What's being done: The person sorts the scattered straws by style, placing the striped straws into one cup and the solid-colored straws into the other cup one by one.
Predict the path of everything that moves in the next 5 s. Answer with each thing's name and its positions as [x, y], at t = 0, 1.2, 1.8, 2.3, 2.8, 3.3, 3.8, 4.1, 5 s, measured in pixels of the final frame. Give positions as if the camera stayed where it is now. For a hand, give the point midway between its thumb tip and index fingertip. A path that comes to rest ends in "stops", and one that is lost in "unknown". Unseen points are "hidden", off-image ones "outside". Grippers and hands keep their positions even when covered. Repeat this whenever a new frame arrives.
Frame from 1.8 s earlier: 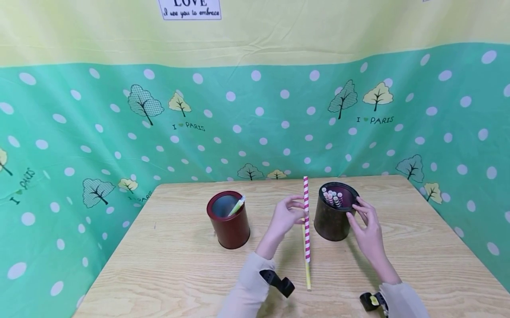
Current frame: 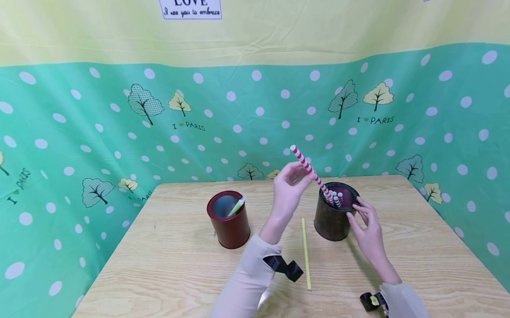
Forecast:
pink and white striped straw: [313, 175] [327, 185] hidden hidden hidden hidden hidden hidden hidden
left hand: [310, 170] [319, 174] [310, 189] [308, 207] [305, 225] [305, 233] [307, 241] stops

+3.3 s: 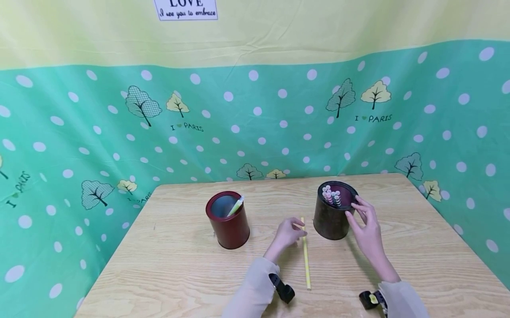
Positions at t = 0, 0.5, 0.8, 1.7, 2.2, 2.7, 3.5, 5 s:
solid yellow straw: [305, 252] [306, 252] [306, 252] [304, 252] [304, 250] [303, 246] [304, 239] [308, 194]
left hand: [304, 232] [306, 240] [306, 242] [305, 242] [304, 239] [302, 233] [301, 223] [303, 183]

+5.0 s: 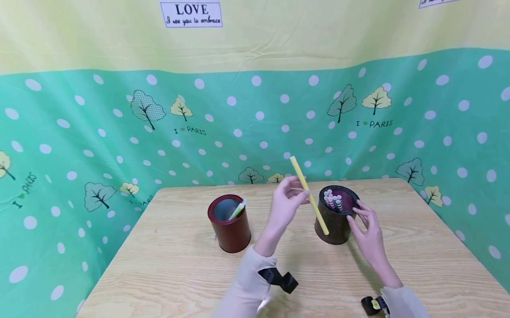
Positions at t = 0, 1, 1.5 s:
solid yellow straw: [310, 196] [314, 172] hidden
left hand: [305, 186] [310, 167] unknown

